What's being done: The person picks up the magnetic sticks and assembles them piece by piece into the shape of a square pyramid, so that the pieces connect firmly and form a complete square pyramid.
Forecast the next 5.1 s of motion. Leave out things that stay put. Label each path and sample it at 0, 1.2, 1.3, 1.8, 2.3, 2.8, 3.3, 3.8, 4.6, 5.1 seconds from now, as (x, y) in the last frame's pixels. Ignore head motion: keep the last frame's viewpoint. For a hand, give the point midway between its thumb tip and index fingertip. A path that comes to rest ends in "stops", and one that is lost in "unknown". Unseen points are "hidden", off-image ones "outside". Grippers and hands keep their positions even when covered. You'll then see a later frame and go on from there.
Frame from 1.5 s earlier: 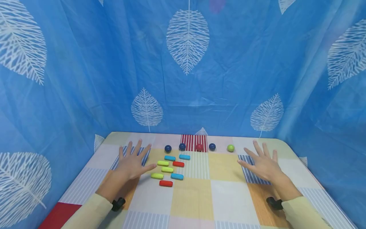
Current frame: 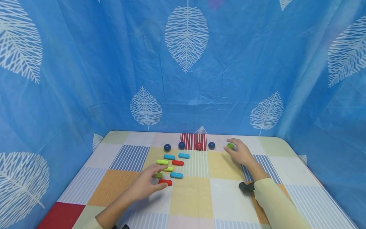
lime green magnetic ball: (230, 147) (230, 146) (230, 146) (228, 147) (226, 150) (225, 157) (224, 168) (223, 179) (218, 186) (218, 186)
red magnetic stick: (165, 183) (166, 183) (167, 183) (167, 184) (169, 183) (176, 184) (186, 180) (198, 179) (205, 182) (207, 185)
left hand: (169, 176) (168, 186) (168, 186) (169, 187) (170, 187) (176, 186) (188, 183) (200, 182) (206, 185) (208, 187)
right hand: (228, 144) (231, 144) (231, 144) (229, 146) (227, 149) (226, 157) (224, 168) (224, 179) (219, 187) (219, 186)

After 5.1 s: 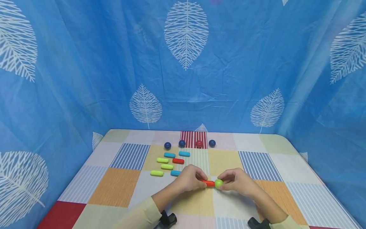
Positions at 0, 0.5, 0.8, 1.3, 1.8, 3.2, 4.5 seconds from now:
lime green magnetic ball: (218, 184) (223, 184) (224, 183) (228, 181) stops
red magnetic stick: (208, 183) (212, 183) (213, 183) (216, 181) stops
red magnetic ball: (199, 144) (199, 144) (199, 144) (199, 144) (199, 144) (199, 143) (203, 162)
left hand: (209, 185) (203, 162) (201, 150) (203, 144) (203, 142) (203, 143) (207, 163)
right hand: (220, 185) (224, 186) (225, 184) (228, 182) stops

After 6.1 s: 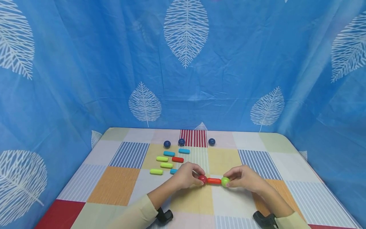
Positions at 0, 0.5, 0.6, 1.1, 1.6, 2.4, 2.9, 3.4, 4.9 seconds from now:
lime green magnetic ball: (225, 182) (226, 184) (226, 184) (226, 186) (225, 190) (223, 194) stops
red magnetic ball: (202, 179) (202, 180) (202, 180) (202, 180) (205, 176) (213, 172) (215, 171) stops
yellow-green magnetic stick: (156, 171) (156, 171) (156, 171) (156, 171) (156, 172) (157, 172) (158, 172) (167, 172) (202, 171)
left hand: (206, 182) (191, 175) (187, 174) (168, 171) (162, 174) (160, 174) (161, 174) (170, 174) (207, 174)
right hand: (226, 183) (219, 180) (217, 180) (214, 182) (213, 182) (216, 182) stops

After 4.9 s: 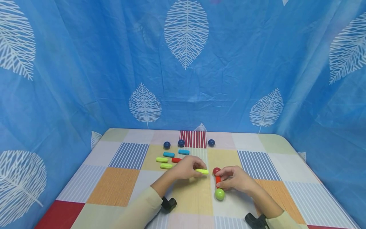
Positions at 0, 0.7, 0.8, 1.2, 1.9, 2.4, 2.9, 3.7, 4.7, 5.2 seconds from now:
dark blue magnetic ball: (211, 143) (211, 143) (211, 143) (211, 143) (211, 143) (211, 143) (211, 142) (210, 145) (197, 165) (195, 172)
left hand: (206, 174) (211, 174) (211, 174) (212, 173) (212, 158) (213, 143) (214, 141) (214, 145) (202, 166) (200, 175)

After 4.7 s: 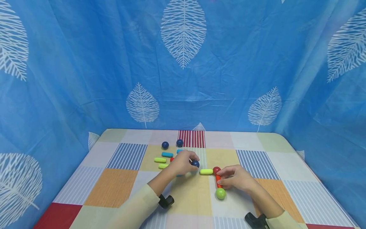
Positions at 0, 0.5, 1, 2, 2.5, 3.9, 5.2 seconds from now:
lime green magnetic ball: (221, 194) (221, 194) (221, 194) (220, 193) (210, 202) (193, 192) (191, 191)
red magnetic stick: (218, 181) (218, 181) (218, 181) (219, 181) (214, 189) (205, 192) (204, 192)
red magnetic ball: (217, 171) (217, 171) (217, 171) (217, 171) (216, 178) (217, 192) (216, 193)
yellow-green magnetic stick: (206, 172) (206, 172) (206, 172) (207, 171) (206, 175) (214, 180) (215, 181)
dark blue magnetic ball: (196, 165) (193, 172) (196, 172) (196, 171) (195, 171) (212, 170) (213, 171)
left hand: (200, 166) (198, 175) (200, 176) (197, 175) (206, 199) (197, 196) (185, 179)
right hand: (218, 181) (218, 181) (219, 181) (220, 173) (217, 181) (217, 196) (217, 179)

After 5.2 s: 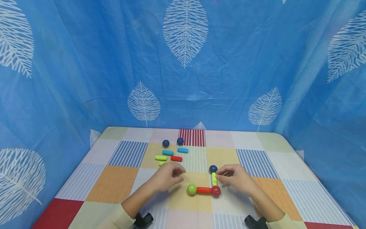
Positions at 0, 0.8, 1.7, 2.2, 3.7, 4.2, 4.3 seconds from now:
light blue magnetic stick: hidden (175, 171) (175, 172) (175, 172) (195, 167) (201, 167) (202, 168)
left hand: (185, 177) (177, 172) (178, 175) (178, 175) (199, 170) (205, 171) (205, 170)
right hand: (218, 178) (213, 169) stops

